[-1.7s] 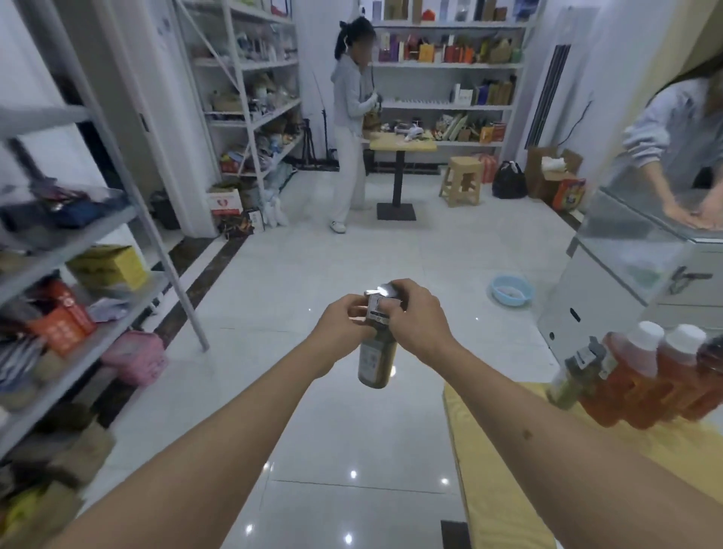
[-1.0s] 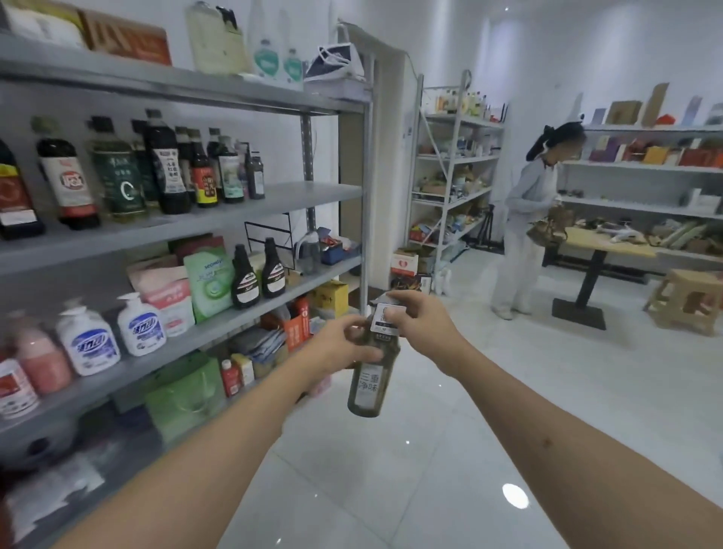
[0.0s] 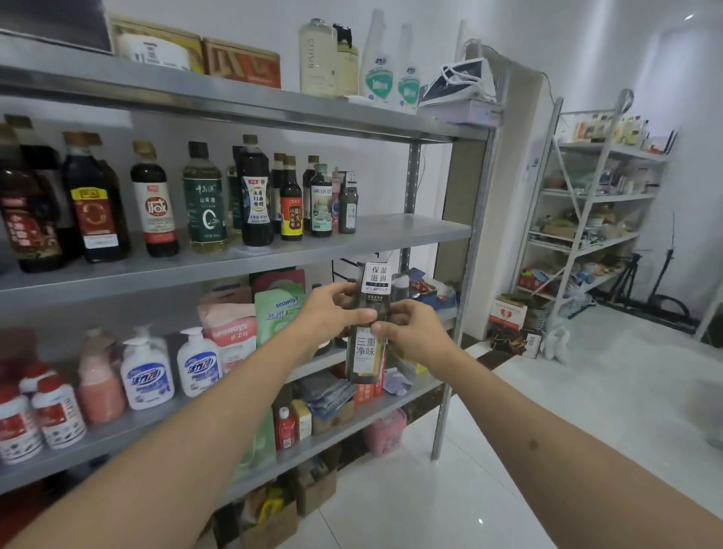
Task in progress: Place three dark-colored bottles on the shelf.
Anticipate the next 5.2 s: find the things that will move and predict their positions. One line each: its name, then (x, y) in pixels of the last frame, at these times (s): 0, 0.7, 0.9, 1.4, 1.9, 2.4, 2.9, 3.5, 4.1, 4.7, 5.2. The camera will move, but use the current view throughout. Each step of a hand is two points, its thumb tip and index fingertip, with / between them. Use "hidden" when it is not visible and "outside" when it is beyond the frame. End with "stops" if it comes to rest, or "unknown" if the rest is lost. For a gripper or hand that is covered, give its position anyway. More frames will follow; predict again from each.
dark pump bottle with white and tan label: (369, 326) (389, 255) (395, 240) (390, 205) (382, 198) (372, 195) (366, 197) stops
left hand: (374, 316)/(366, 287) (388, 249)/(381, 233) (394, 234)/(386, 221) (380, 202)/(384, 201) (378, 213)/(384, 201) (374, 209)/(375, 198) (372, 204)/(368, 198) (374, 203)/(358, 195) (385, 213)/(379, 204) (417, 223)/(406, 225) (442, 247)/(428, 250)
right hand: (372, 329)/(383, 312) (391, 256)/(396, 249) (397, 242)/(400, 235) (391, 208)/(394, 202) (383, 203)/(381, 197) (371, 198)/(368, 195) (364, 200)/(361, 197) (367, 205)/(365, 199) (385, 213)/(384, 209) (436, 230)/(441, 232) (478, 253)/(491, 263)

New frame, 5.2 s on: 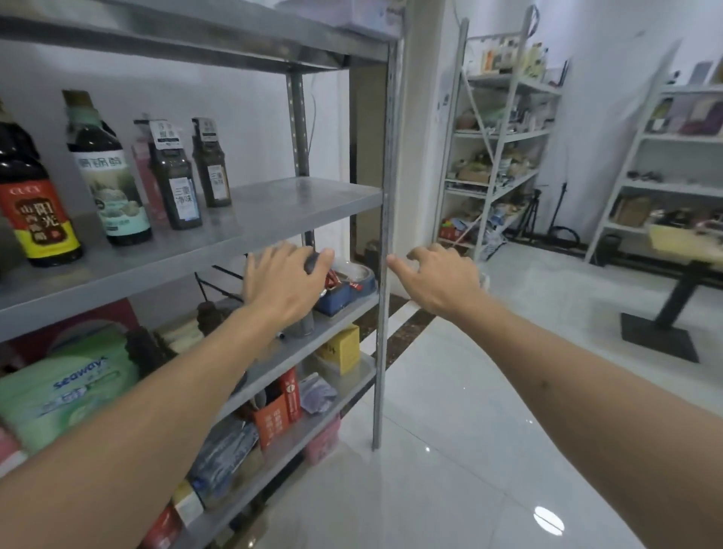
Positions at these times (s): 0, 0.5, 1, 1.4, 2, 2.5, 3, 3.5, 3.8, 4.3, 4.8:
left hand: (328, 249)/(311, 250) (386, 343)/(366, 326) outside/(520, 520) unknown
right hand: (389, 252)/(410, 259) (497, 366)/(524, 368) outside unknown

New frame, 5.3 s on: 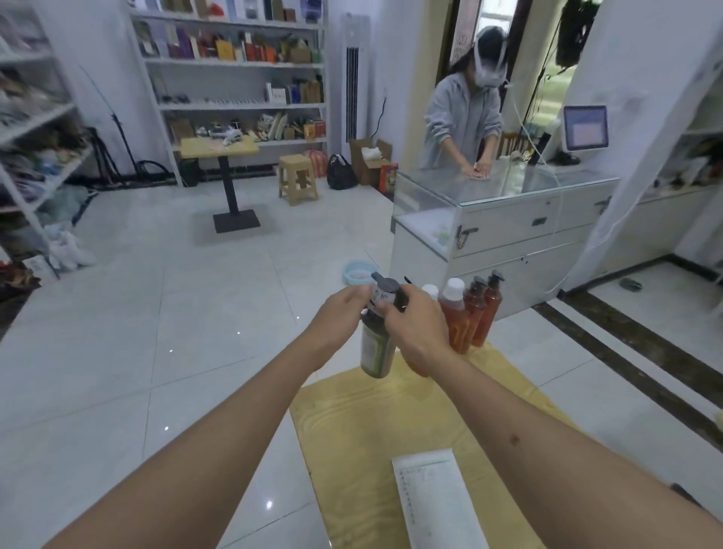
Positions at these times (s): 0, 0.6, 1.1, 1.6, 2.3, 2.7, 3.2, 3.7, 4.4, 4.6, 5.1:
dark green pump bottle with white and green label: (378, 329) (321, 321) outside hidden hidden hidden hidden outside outside outside outside
left hand: (363, 284)/(381, 291) (302, 306)/(304, 262) outside unknown
right hand: (378, 298)/(384, 295) (325, 243)/(313, 231) outside unknown

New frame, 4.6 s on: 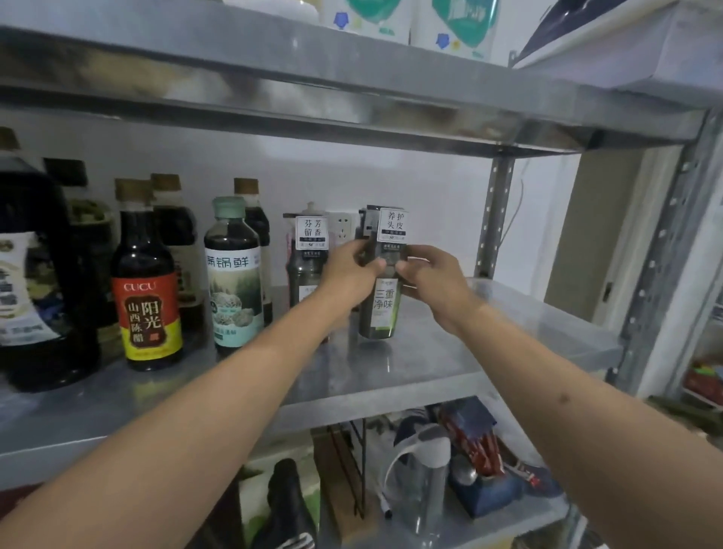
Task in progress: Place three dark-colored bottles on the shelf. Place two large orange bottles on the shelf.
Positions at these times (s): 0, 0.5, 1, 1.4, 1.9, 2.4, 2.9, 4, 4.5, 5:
left hand: (383, 258)/(380, 240) (383, 246)/(385, 252) (376, 247)/(376, 251) (386, 277)/(381, 267) (422, 411)/(389, 351) outside unknown
right hand: (400, 269)/(399, 256) (389, 268)/(389, 256) (391, 268)/(394, 256) (401, 276)/(412, 271) (544, 472)/(576, 397) unknown

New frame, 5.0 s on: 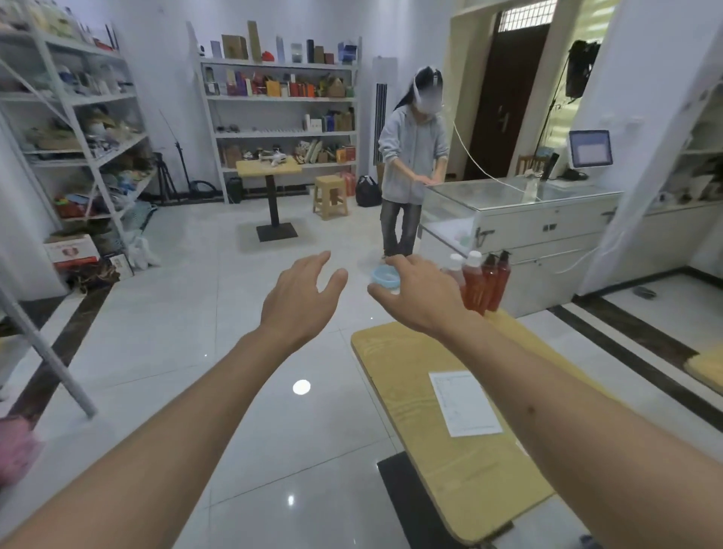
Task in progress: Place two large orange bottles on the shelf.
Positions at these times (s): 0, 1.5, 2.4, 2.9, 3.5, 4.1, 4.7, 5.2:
large orange jug with white cap: (454, 274) (454, 274) (452, 282) (449, 284) (401, 260) (230, 277) outside outside
left hand: (340, 266)/(327, 247) (448, 265)/(443, 264) (444, 249)/(451, 259) (440, 249)/(451, 257) (384, 239)/(385, 235) (210, 251)/(184, 255) outside outside
right hand: (371, 280)/(388, 256) (469, 282)/(479, 284) (442, 264)/(453, 265) (443, 264)/(453, 263) (395, 232)/(404, 222) (208, 219)/(215, 200) outside outside

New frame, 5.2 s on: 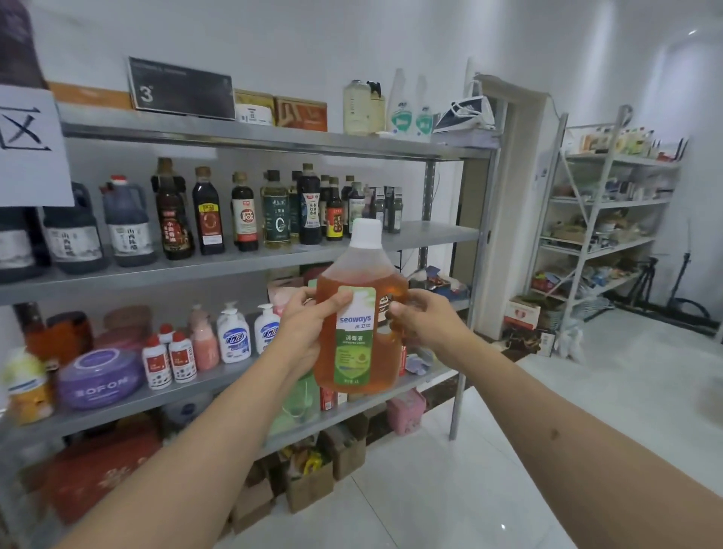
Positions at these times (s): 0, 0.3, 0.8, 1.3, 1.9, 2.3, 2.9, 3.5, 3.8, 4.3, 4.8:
large orange jug with white cap: (360, 317) (355, 282) (381, 253) (408, 234) (418, 212) (429, 201) (429, 200) (426, 201) (419, 202) (413, 202) (411, 201)
left hand: (354, 297)/(334, 291) (348, 265)/(333, 261) (378, 238)/(365, 239) (405, 219)/(394, 222) (416, 202)/(407, 202) (427, 191)/(416, 191) (423, 188)/(421, 195) (417, 178)/(414, 194) (416, 181)/(417, 192) (411, 183)/(417, 192) (409, 183)/(416, 194)
right hand: (388, 304)/(390, 300) (383, 274)/(380, 269) (403, 246)/(403, 244) (425, 228)/(424, 226) (433, 208)/(432, 207) (441, 198)/(441, 197) (438, 197)/(439, 197) (432, 199)/(433, 198) (424, 200)/(423, 199) (417, 200)/(416, 199) (415, 200)/(414, 198)

